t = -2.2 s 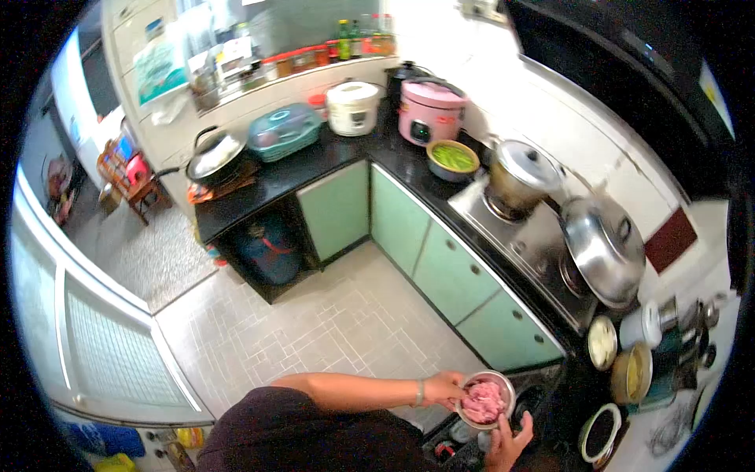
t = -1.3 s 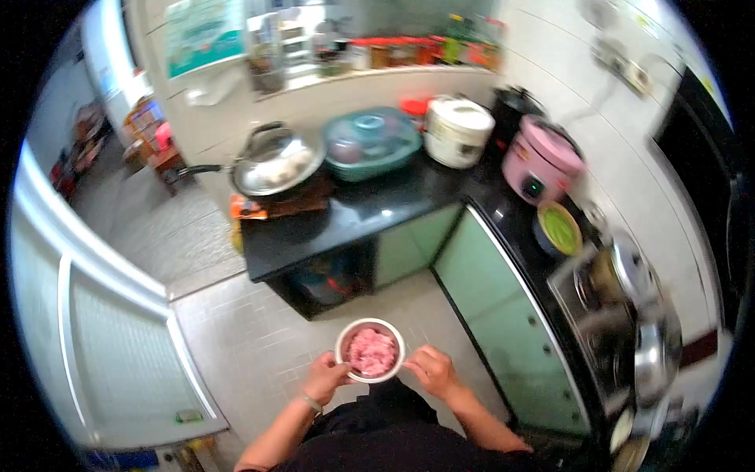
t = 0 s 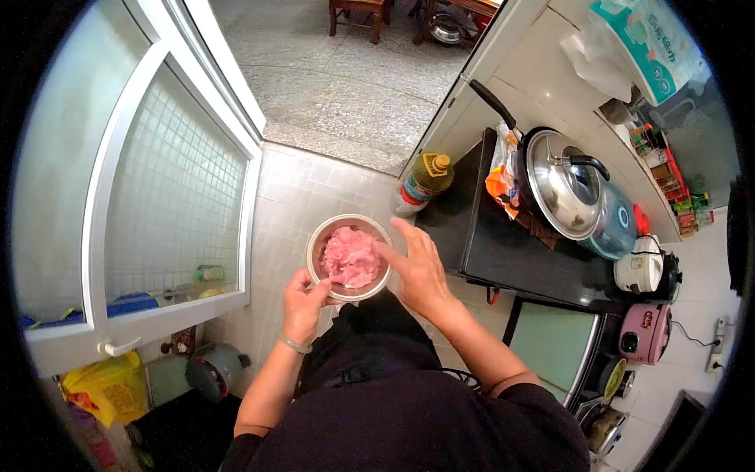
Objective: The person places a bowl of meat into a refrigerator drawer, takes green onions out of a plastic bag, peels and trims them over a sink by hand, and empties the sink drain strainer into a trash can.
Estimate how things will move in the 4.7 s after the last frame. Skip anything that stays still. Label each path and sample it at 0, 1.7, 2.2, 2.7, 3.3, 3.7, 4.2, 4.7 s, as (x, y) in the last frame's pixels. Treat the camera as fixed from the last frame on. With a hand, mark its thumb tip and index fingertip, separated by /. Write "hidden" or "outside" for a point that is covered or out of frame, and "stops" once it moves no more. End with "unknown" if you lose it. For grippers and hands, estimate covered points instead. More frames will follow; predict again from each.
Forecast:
small metal bowl of raw meat: (350, 257) (324, 33) (395, 0) outside (511, 7) (549, 31) (565, 40) (570, 39)
dark refrigerator drawer: hidden (576, 105) (576, 105) (576, 105) (576, 105) (576, 105) (582, 107) (559, 83)
left hand: (327, 279)/(324, 278) (305, 36)/(302, 36) unknown
right hand: (398, 267)/(380, 245) (375, 53)/(376, 50) unknown

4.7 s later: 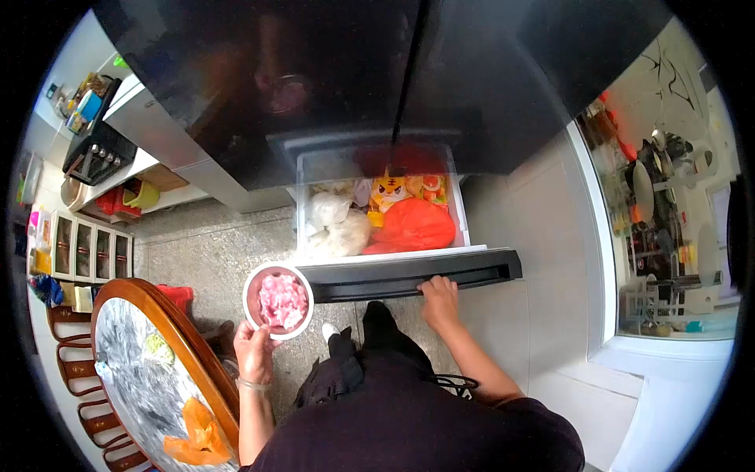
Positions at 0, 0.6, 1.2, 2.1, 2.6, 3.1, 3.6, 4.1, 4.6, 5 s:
small metal bowl of raw meat: (278, 300) (281, 294) (286, 296) (378, 226) (379, 223) (381, 222) (384, 217) (432, 248) stops
dark refrigerator drawer: (389, 280) (397, 307) stops
red plastic bag: (415, 225) (422, 238) (415, 240) (433, 238) (432, 240) (438, 237) (442, 232) (448, 233) (432, 237) (436, 231)
left hand: (265, 326)/(262, 322) (266, 314)/(264, 314) (273, 314)/(270, 314) (361, 234)/(357, 234) (373, 231)/(363, 226) (371, 230)/(367, 226) (374, 227)/(367, 222) (421, 242)/(414, 236) (399, 255)/(390, 241) (417, 249)/(415, 238)
right hand: (427, 295)/(422, 290) (401, 252)/(398, 251) (411, 241)/(403, 236) (438, 279)/(435, 260) (439, 274)/(434, 262) (479, 212)/(473, 209) (476, 214)/(472, 200) (474, 228)/(470, 213) (473, 226)/(470, 213) (443, 259)/(434, 247)

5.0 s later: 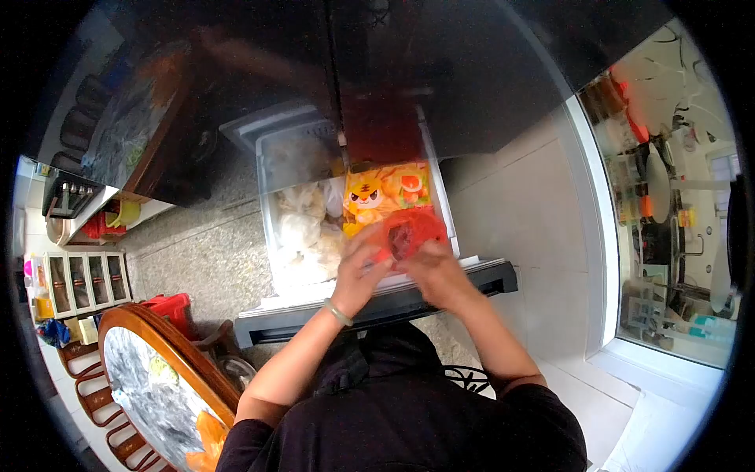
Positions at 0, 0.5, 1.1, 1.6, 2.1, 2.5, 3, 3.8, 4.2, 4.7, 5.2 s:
dark refrigerator drawer: (380, 308) (380, 308) (380, 308) (380, 308) (369, 309) (366, 306) (341, 244) (327, 219) stops
orange plastic bag: (209, 441) (209, 441) (209, 441) (209, 441) (209, 441) (209, 441) (209, 441) (215, 450) (217, 453) (215, 459) (213, 471)
left hand: (386, 260)/(383, 248) (415, 259)/(418, 250) (404, 251)/(405, 245) (385, 253)/(384, 249) (340, 302)/(345, 311) (290, 347)/(296, 346) (284, 298)/(283, 282) outside outside outside outside
right hand: (416, 270)/(404, 258) (413, 253)/(406, 242) (411, 241)/(405, 234) (432, 226)/(427, 222) (457, 286)/(455, 290) (445, 302)/(441, 303) (426, 247)/(424, 248) (284, 359)/(286, 351) (208, 438)/(203, 431) (215, 452)/(202, 449) (196, 465)/(173, 461)

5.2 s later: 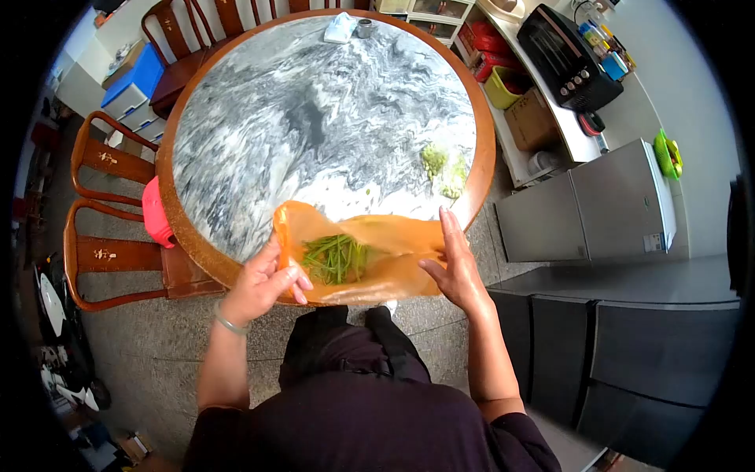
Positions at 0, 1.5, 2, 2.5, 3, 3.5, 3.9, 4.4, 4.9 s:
orange plastic bag: (362, 256) (368, 240) (343, 240) (367, 267) (407, 359) (324, 471) outside outside outside
bunch of green onions: (336, 257) (350, 248) (327, 250) (352, 264) (399, 363) outside outside outside outside
left hand: (291, 270)/(291, 222) (317, 254)/(319, 215) (295, 258)/(293, 219) (311, 269)/(317, 225) (389, 353)/(429, 338) outside outside outside outside
right hand: (428, 261)/(443, 210) (389, 259)/(384, 244) (351, 238)/(348, 225) (386, 270)/(388, 257) (403, 393)/(416, 375) outside outside outside outside

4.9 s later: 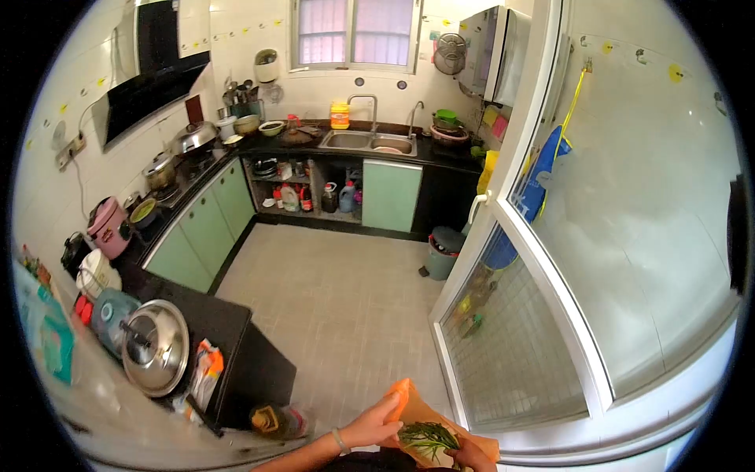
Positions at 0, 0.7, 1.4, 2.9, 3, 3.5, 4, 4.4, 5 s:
orange plastic bag: (434, 427) (381, 249) (351, 164) (338, 103) (344, 109) (344, 117) (331, 103) stops
bunch of green onions: (429, 439) (383, 224) (346, 137) (338, 81) (339, 76) (340, 76) (351, 95) (350, 94) (345, 85)
left hand: (399, 422)/(399, 388) (352, 226)/(344, 211) (331, 148)/(328, 141) (318, 105)/(322, 106) (310, 101)/(313, 104) (334, 117)/(336, 119) (327, 101)/(328, 100) (331, 102)/(332, 101) (327, 97)/(330, 98)
right hand: (445, 446)/(449, 440) (396, 273)/(399, 268) (365, 180)/(367, 183) (355, 106)/(357, 105) (356, 102)/(357, 101) (352, 105)/(353, 104) (360, 126)/(361, 125) (358, 125)/(359, 122) (348, 116)/(347, 114)

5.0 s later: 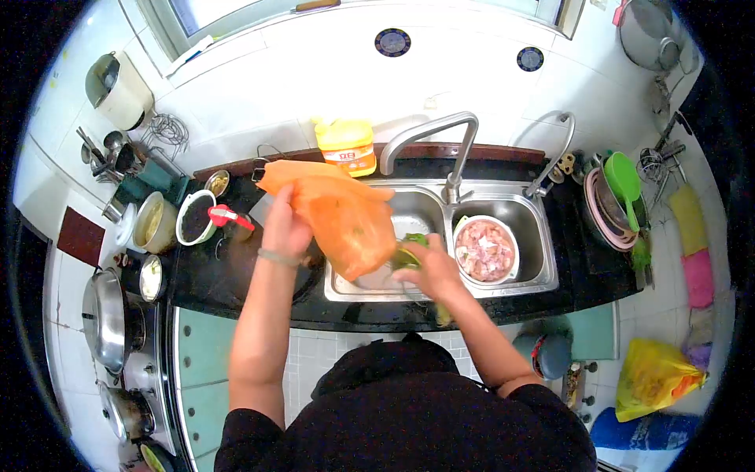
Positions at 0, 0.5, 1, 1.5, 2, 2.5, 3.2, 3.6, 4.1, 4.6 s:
orange plastic bag: (340, 217) (344, 218) (363, 233) (359, 248) (349, 258) (365, 263) (365, 281) (344, 291) (342, 293) (337, 294)
bunch of green onions: (414, 254) (435, 252) (470, 287) (442, 292) stops
left hand: (297, 184)/(312, 176) (311, 241)/(311, 236) (303, 227)/(308, 214) (310, 243)/(320, 230) (308, 257)/(297, 234) (340, 276)/(323, 259) (312, 281)/(333, 269) (268, 260)/(307, 244) (288, 263)/(327, 248) (302, 279)/(309, 255)
right hand: (410, 263)/(402, 251) (422, 253)/(424, 237) (463, 306)/(465, 276) (431, 244)/(434, 238) (402, 263)/(390, 254) (374, 293)/(368, 261) (382, 264)/(392, 209) (394, 289)/(379, 264) (371, 237)/(370, 234) (368, 250)/(366, 246)

